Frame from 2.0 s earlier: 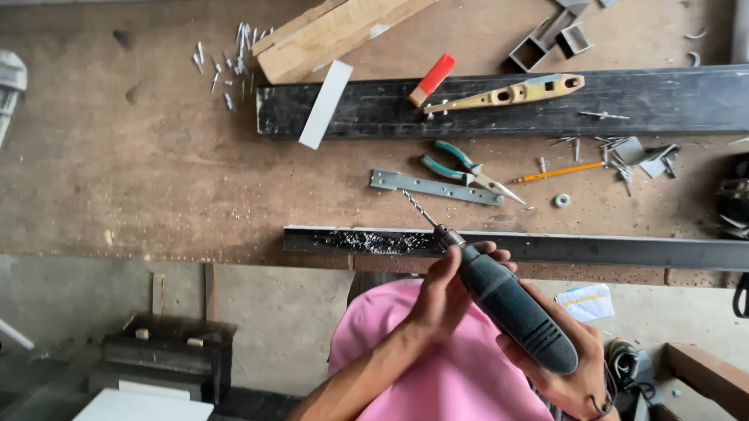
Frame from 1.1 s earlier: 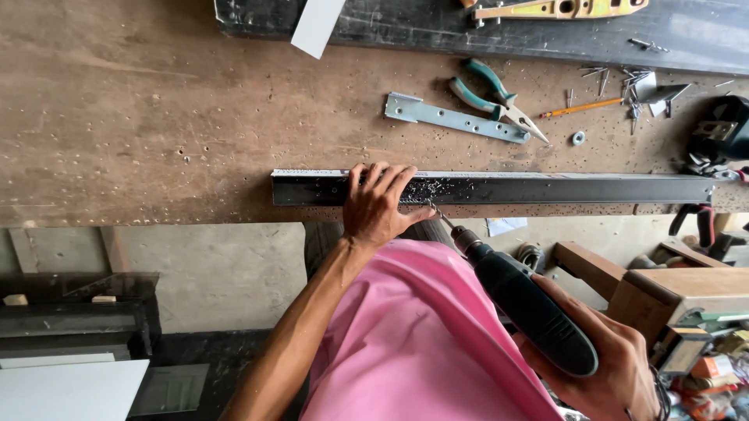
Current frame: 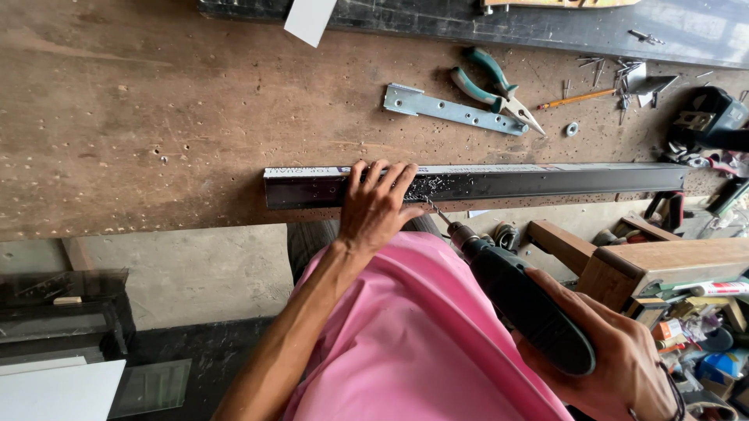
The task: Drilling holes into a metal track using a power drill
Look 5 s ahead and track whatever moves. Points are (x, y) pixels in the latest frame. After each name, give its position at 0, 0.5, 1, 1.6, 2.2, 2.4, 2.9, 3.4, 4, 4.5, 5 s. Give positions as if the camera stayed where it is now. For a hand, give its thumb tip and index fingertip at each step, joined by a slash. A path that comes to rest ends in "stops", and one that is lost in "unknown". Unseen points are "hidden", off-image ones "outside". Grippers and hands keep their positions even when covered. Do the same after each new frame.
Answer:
dark teal power drill: (527, 304) (513, 291) (518, 277) (524, 291) (522, 293) (524, 293) (525, 292) (506, 286) (517, 271) (543, 290) (530, 288)
left hand: (427, 214)/(413, 163) (363, 191)/(374, 168) (362, 183)/(372, 168) (357, 181)/(377, 162) (358, 181)/(377, 163) (359, 180)/(377, 163) (361, 179)/(376, 163) (361, 178)/(375, 164) (362, 179)/(375, 163) (391, 208)/(376, 161) (391, 209)/(375, 162)
right hand: (526, 345)/(535, 270) (512, 329)/(510, 244) (523, 320)/(526, 231) (521, 331)/(529, 253) (521, 333)/(528, 254) (521, 333)/(528, 255) (520, 331)/(528, 252) (504, 320)/(511, 239) (518, 316)/(514, 225) (534, 326)/(549, 246) (523, 328)/(535, 248)

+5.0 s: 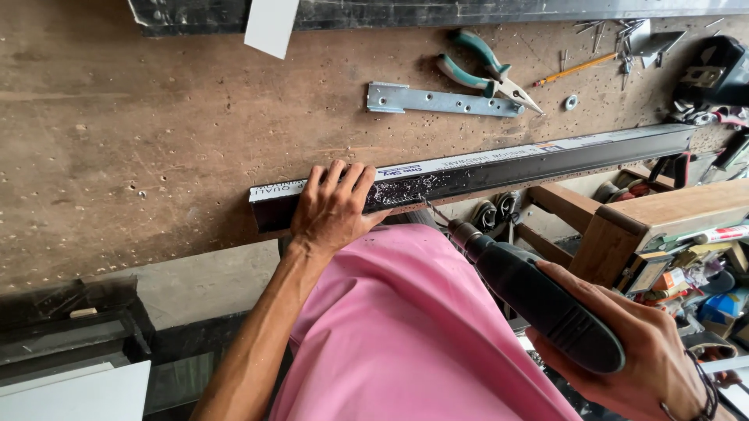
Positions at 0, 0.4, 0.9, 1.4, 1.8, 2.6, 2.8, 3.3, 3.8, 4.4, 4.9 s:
dark teal power drill: (543, 302) (539, 303) (519, 300) (516, 296) (514, 294) (502, 308) (497, 313) (487, 310) (490, 306) (487, 302) (491, 286)
long black metal track: (475, 174) (472, 173) (461, 172) (454, 174) (448, 172) (445, 170) (444, 170) (440, 170) (439, 171) (437, 170) (443, 179)
left hand: (391, 213)/(370, 167) (390, 214)/(369, 166) (378, 208)/(365, 167) (370, 202)/(365, 168) (356, 186)/(362, 168) stops
right hand: (537, 341)/(545, 261) (535, 340)/(543, 258) (524, 333)/(511, 247) (517, 327)/(506, 241) (515, 322)/(502, 240) (504, 372)/(503, 266) (504, 366)/(499, 269) (493, 352)/(484, 267) (500, 349)/(484, 270) (494, 340)/(481, 267) (505, 320)/(492, 237)

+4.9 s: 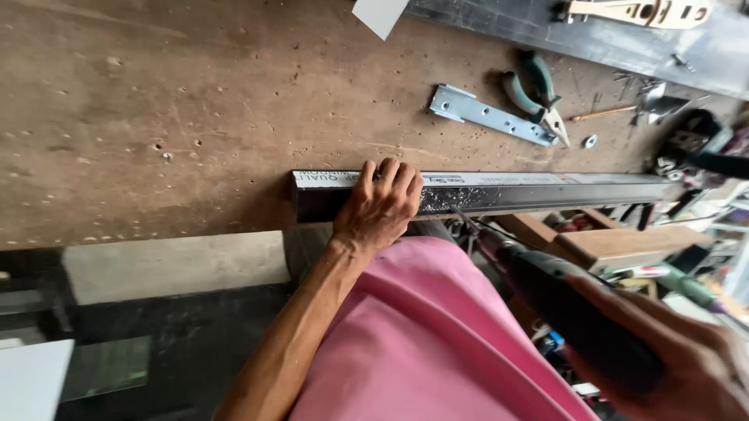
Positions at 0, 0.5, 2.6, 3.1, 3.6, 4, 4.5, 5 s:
dark teal power drill: (568, 310) (656, 303) hidden hidden (547, 277) (604, 320) (609, 302) (596, 288)
long black metal track: (497, 193) (556, 193) (399, 35) (399, 35) (399, 35) (399, 35) (557, 207) (515, 181)
left hand: (404, 183)/(407, 175) (416, 212)/(416, 171) unknown
right hand: (576, 343)/(576, 263) (636, 340)/(670, 282) (548, 241)/(538, 237) unknown

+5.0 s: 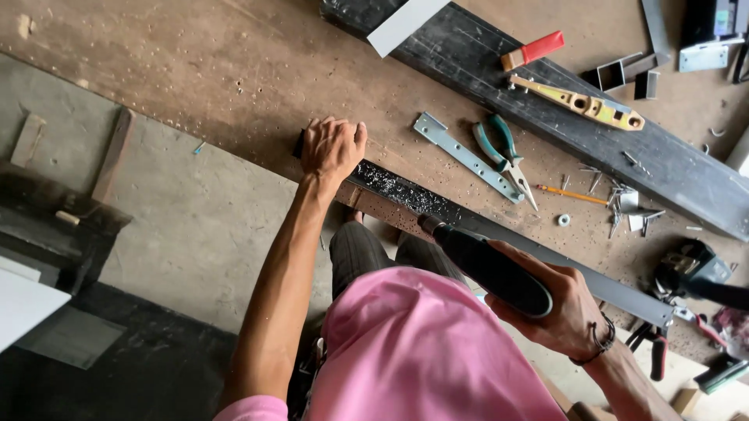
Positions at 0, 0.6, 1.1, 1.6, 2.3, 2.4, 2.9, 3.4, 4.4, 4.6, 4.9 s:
dark teal power drill: (491, 269) (479, 250) (472, 246) (497, 247) (516, 256) (517, 257) (504, 254) (484, 249) (519, 261) (516, 257) (513, 257)
long black metal track: (474, 225) (459, 215) (459, 215) (467, 218) stops
right hand: (493, 304)/(495, 246) (497, 273)/(471, 221) (494, 270)/(470, 222) (504, 277)/(499, 222) (518, 288)/(515, 228) (524, 287)/(515, 228) (514, 284)/(500, 225) (498, 270)/(479, 221) (527, 290)/(520, 231) (525, 288)/(514, 229) (522, 286)/(508, 228)

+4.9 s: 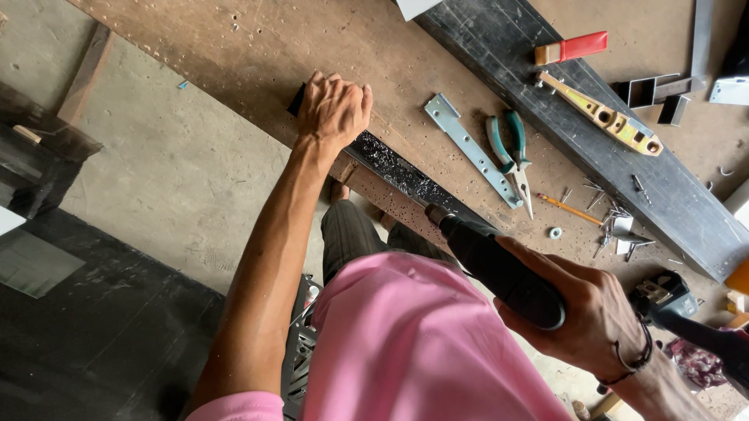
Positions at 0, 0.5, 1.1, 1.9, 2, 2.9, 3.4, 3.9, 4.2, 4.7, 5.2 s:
dark teal power drill: (503, 271) (495, 269) (484, 261) (498, 259) (498, 259) (501, 264) (506, 268) (507, 269) (526, 282) (531, 288) (509, 271)
right hand: (506, 302)/(505, 239) (502, 301)/(494, 238) (494, 295)/(486, 231) (498, 289)/(504, 238) (497, 290)/(504, 239) (498, 296)/(507, 242) (503, 300)/(514, 246) (505, 299)/(515, 248) (521, 314)/(531, 261) (529, 320)/(540, 261) (508, 302)/(515, 243)

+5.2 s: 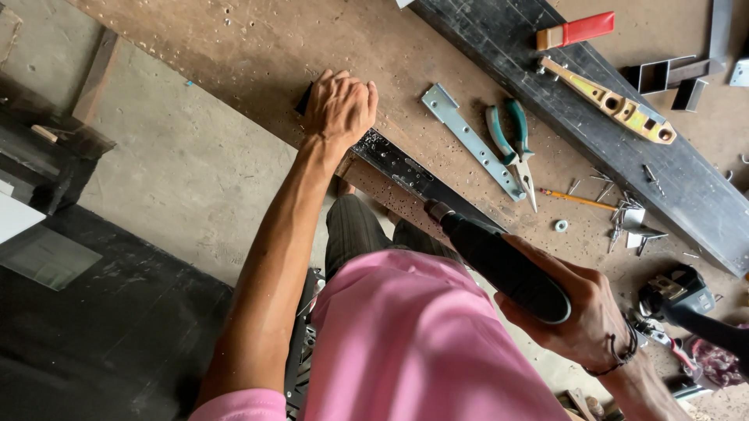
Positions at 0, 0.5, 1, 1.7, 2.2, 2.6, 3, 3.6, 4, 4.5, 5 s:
dark teal power drill: (506, 267) (494, 259) (500, 258) (493, 255) (498, 260) (528, 282) (498, 252) (454, 221) (447, 217) (431, 201) (459, 226)
long black metal track: (463, 210) (463, 210) (462, 209) (462, 209) (460, 210) (459, 210) (457, 204) (451, 189) (451, 188) (443, 183) (448, 192)
left hand: (376, 87)/(362, 108) (376, 88)/(362, 106) (371, 81)/(356, 108) (371, 81)/(355, 108) (370, 82)/(357, 105) (371, 81)/(357, 105) (378, 84)/(365, 107) (386, 90)/(374, 107) stops
right hand: (505, 298)/(512, 238) (493, 290)/(502, 233) (496, 292)/(506, 237) (491, 288)/(500, 234) (495, 289)/(505, 235) (520, 310)/(532, 255) (496, 287)/(509, 228) (459, 251)/(460, 197) (450, 247)/(452, 187) (438, 226)/(427, 175) (460, 254)/(461, 200)

